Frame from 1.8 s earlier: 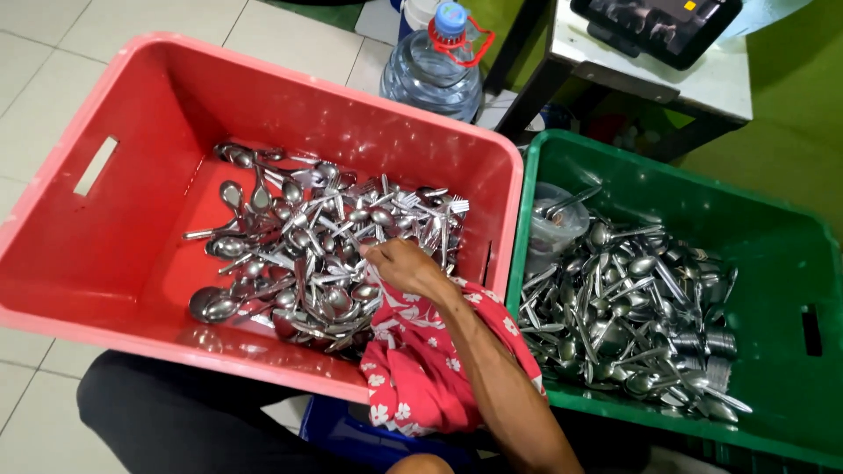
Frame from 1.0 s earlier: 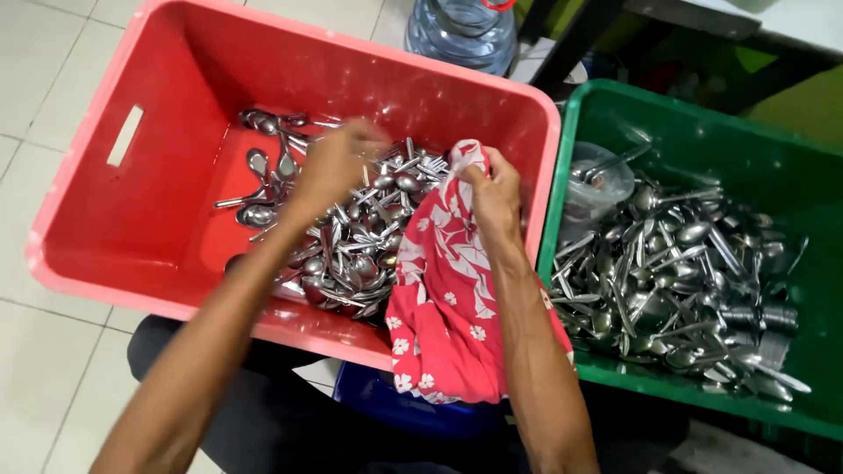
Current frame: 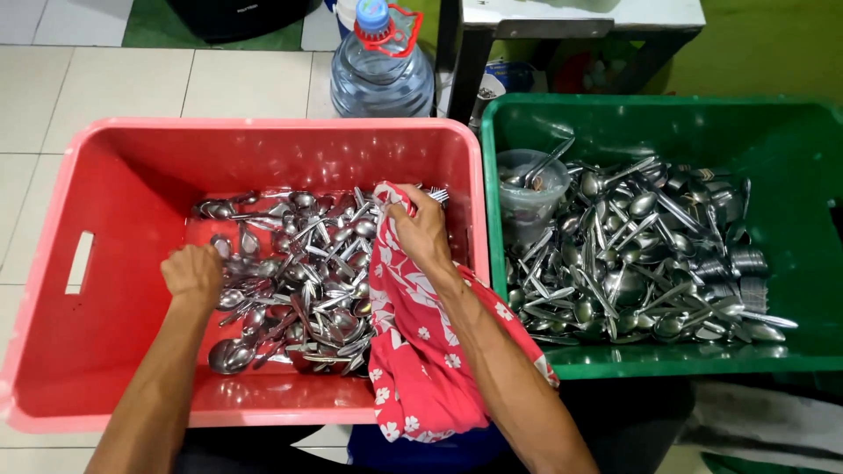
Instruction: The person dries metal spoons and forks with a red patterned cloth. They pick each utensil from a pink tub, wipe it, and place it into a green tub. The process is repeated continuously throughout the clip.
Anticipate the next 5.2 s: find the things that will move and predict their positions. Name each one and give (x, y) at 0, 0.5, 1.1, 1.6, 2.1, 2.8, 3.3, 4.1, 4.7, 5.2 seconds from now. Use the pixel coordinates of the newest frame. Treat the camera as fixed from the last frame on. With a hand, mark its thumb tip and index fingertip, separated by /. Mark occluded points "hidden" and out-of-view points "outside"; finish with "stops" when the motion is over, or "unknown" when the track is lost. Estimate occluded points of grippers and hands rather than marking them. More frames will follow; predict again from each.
red floral cloth: (419, 336) (419, 333) (422, 321) (430, 348) (429, 343) (431, 351) (425, 330) (432, 344) (438, 353) (431, 345)
short metal soup spoon: (204, 263) (236, 209) (341, 208) (352, 200) (355, 213) (367, 206) (367, 208) (363, 226) (357, 243) (366, 225)
left hand: (207, 258)/(203, 266) (254, 249)/(237, 247) (333, 242)/(343, 230) (346, 235)/(357, 250) (358, 240)/(366, 249) (359, 248)/(367, 251) (355, 239)/(370, 250) (351, 247)/(356, 265) (356, 251)/(352, 263) (345, 240)/(361, 260)
right hand: (385, 213)/(379, 193) (388, 201)/(392, 187) (403, 189)/(405, 158) (368, 222)/(358, 212) (378, 216)/(369, 202) (368, 225)/(368, 219) (418, 177)/(411, 164) (385, 209)/(372, 192) (378, 245)/(368, 241) (392, 205)/(381, 192)

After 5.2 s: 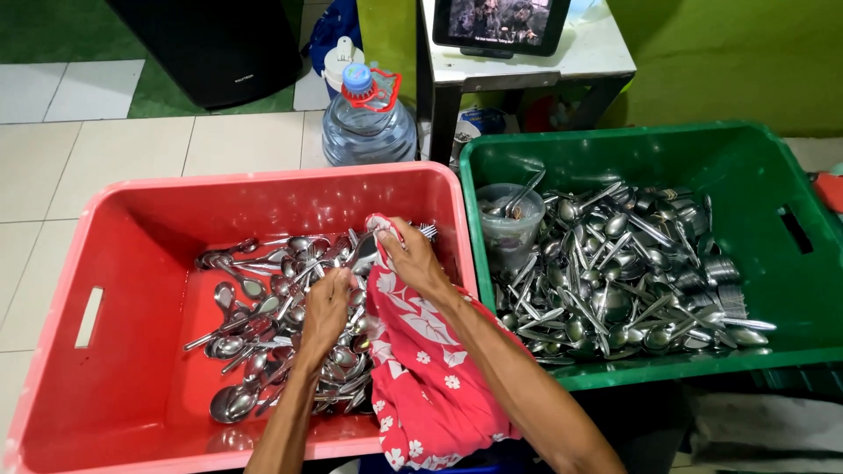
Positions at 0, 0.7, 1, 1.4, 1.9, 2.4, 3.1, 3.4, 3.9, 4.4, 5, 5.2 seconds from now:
red floral cloth: (428, 369) (434, 379) (437, 380) (435, 381) (426, 380) (434, 377) (435, 378) (432, 376) (433, 379) (441, 384) (437, 383) (431, 372)
short metal soup spoon: (358, 258) (355, 246) (354, 239) (349, 237) (336, 282) (332, 272) (331, 268) (333, 265) (344, 266) stops
left hand: (339, 274)/(356, 292) (346, 274)/(363, 278) (364, 285)/(364, 276) (375, 301)/(367, 278) (319, 265)/(334, 270) (326, 269)/(329, 274) (319, 266)/(327, 270) (314, 264)/(322, 267) (341, 270)/(353, 269) (321, 273)/(339, 287) (325, 271)/(343, 285) (328, 271)/(344, 279)
right hand: (381, 238)/(371, 227) (375, 240)/(374, 218) (350, 265)/(349, 248) (352, 266)/(356, 257) (353, 284)/(357, 292) (362, 253)/(358, 244) (363, 256)/(347, 235) (374, 248)/(358, 229) (379, 272)/(374, 263) (345, 291)/(341, 290) (348, 279)/(342, 279) (371, 244)/(366, 243)

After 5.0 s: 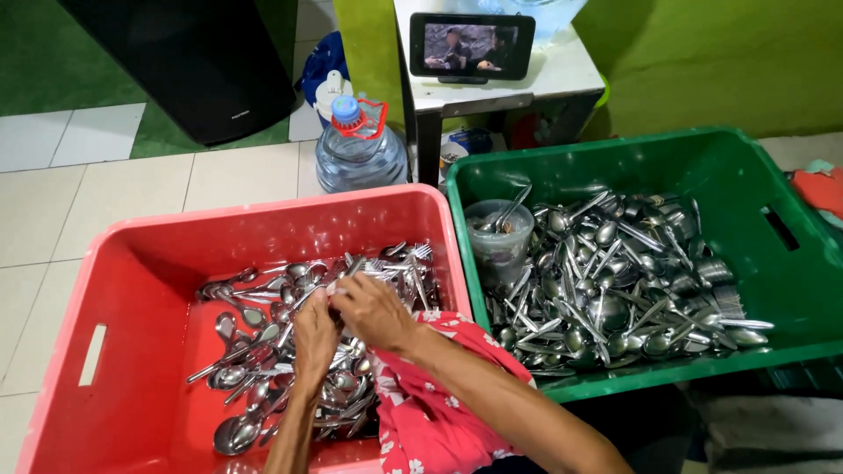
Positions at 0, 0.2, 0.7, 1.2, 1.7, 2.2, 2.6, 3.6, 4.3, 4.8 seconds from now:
red floral cloth: (437, 402) (430, 390) (424, 388) (432, 401) stops
short metal soup spoon: (337, 286) (338, 288) (344, 275) (327, 274) (317, 263) (320, 267) (306, 280) (333, 274) (327, 274) (331, 283)
left hand: (321, 296)/(340, 308) (323, 296)/(340, 302) (337, 295)/(327, 280) (313, 293)/(324, 279) (311, 292)/(334, 294) (313, 288)/(337, 279) (291, 296)/(307, 277) (312, 288)/(340, 280) (301, 285)/(325, 274) (321, 292)/(335, 288)
right hand: (344, 302)/(338, 302) (364, 266)/(359, 265) (353, 280)/(341, 271) (340, 316)/(340, 330) (334, 293)/(326, 282) (335, 308)/(321, 293) (332, 333)/(322, 328) (345, 300)/(333, 294) (340, 313)/(329, 306) (348, 304)/(336, 298)

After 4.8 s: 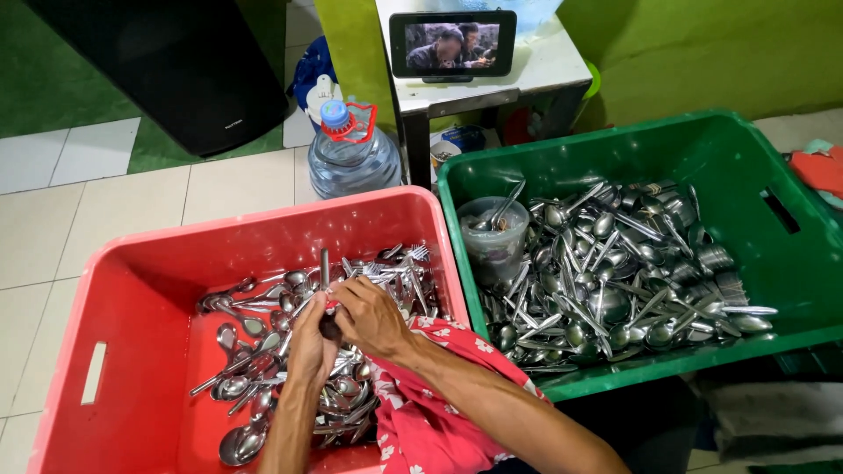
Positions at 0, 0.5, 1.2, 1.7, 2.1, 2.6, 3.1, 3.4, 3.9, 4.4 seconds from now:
red floral cloth: (437, 402) (438, 402) (432, 393) (432, 399) (420, 392) (438, 404) (440, 407) (435, 406) (438, 405) (432, 401)
short metal soup spoon: (325, 287) (326, 311) (333, 294) (331, 315) (314, 310) (307, 322) (329, 331) (338, 314) (319, 312) (310, 311)
left hand: (316, 297)/(330, 292) (347, 325)/(345, 309) (335, 319)/(334, 299) (338, 319)/(306, 281) (321, 311)/(298, 288) (284, 298)/(292, 285) (316, 289)/(346, 290) (325, 299)/(344, 292) (299, 300)/(321, 283) (294, 303)/(313, 302)
right hand: (343, 307)/(331, 302) (335, 303)/(327, 302) (373, 263)/(363, 264) (350, 303)/(350, 306) (353, 305)/(355, 303) (316, 338)/(315, 333) (334, 316)/(335, 317) (342, 303)/(344, 304) (330, 338)/(325, 339) (334, 318)/(328, 319)

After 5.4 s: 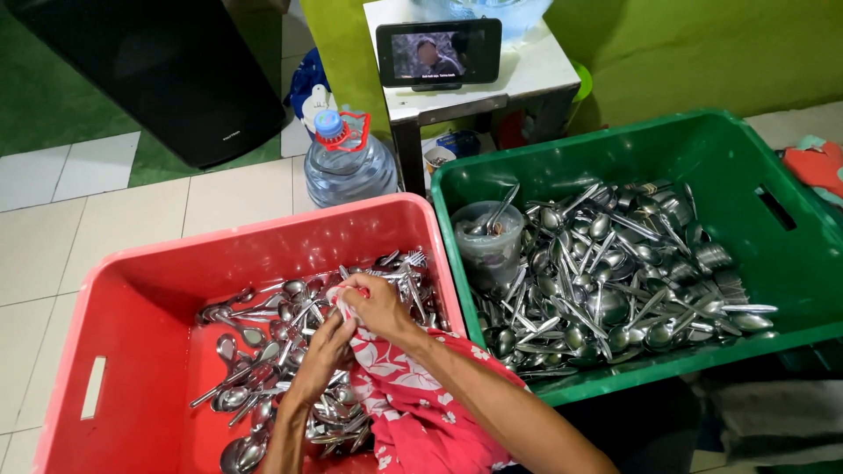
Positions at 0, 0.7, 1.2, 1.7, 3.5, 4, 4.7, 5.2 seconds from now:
red floral cloth: (421, 395) (431, 406) (438, 414) (441, 424) (439, 430) (422, 431) (426, 426) (405, 400)
short metal soup spoon: (340, 313) (332, 315) (297, 317) (284, 329) hidden hidden hidden hidden
metal fork: hidden hidden hidden hidden hidden (372, 280) (676, 298) (676, 298)
long metal spoon: hidden hidden hidden hidden hidden hidden (344, 302) (317, 271)
left hand: (352, 323)/(359, 322) (326, 310)/(338, 325) (282, 303)/(309, 293) (263, 312)/(265, 298) (407, 218)/(404, 183) (384, 308)/(379, 286) (352, 338)/(338, 321) (308, 319)/(318, 315)
right hand: (341, 291)/(338, 299) (339, 289)/(336, 290) (317, 330)/(315, 331) (320, 379)/(324, 384) (357, 351)/(340, 367) (337, 430)/(346, 415) (339, 410)/(348, 413) (324, 330)/(315, 307)

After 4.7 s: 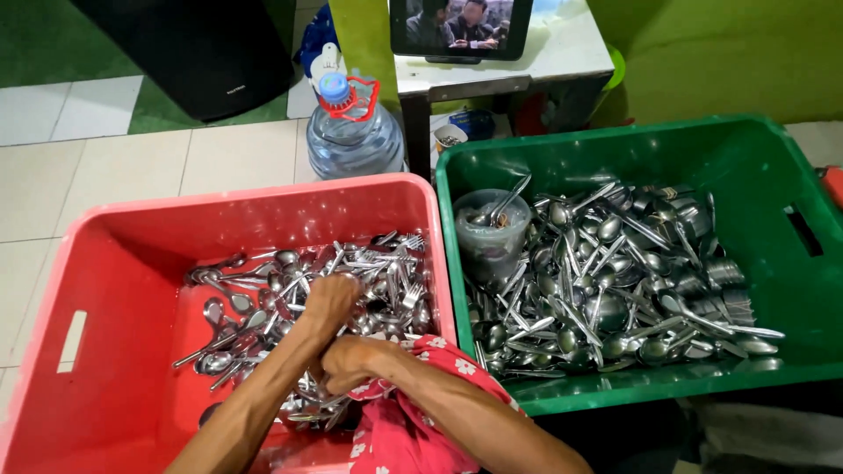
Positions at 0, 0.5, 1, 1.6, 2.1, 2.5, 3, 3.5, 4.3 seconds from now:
red floral cloth: (415, 415) (398, 390) (402, 372) (405, 368) (407, 381) (409, 384) (416, 394) stops
long metal spoon: (345, 279) (321, 247) (323, 257) (316, 251) (327, 249) (349, 277) (349, 255) stops
left hand: (350, 317)/(338, 298) (307, 295)/(318, 292) (335, 295)/(345, 292) (314, 298)/(327, 286) (316, 290)/(333, 291) (340, 298)/(352, 308) (336, 294)/(350, 305) (335, 299)/(346, 310) (323, 298)/(349, 301)
right hand: (330, 389)/(339, 393) (323, 310)/(316, 286) (364, 267)/(366, 245) (377, 247)/(372, 238) (370, 256)/(364, 237) (362, 253)/(358, 243) (354, 271)/(349, 257) (348, 289)/(341, 276) (342, 292)/(335, 281)

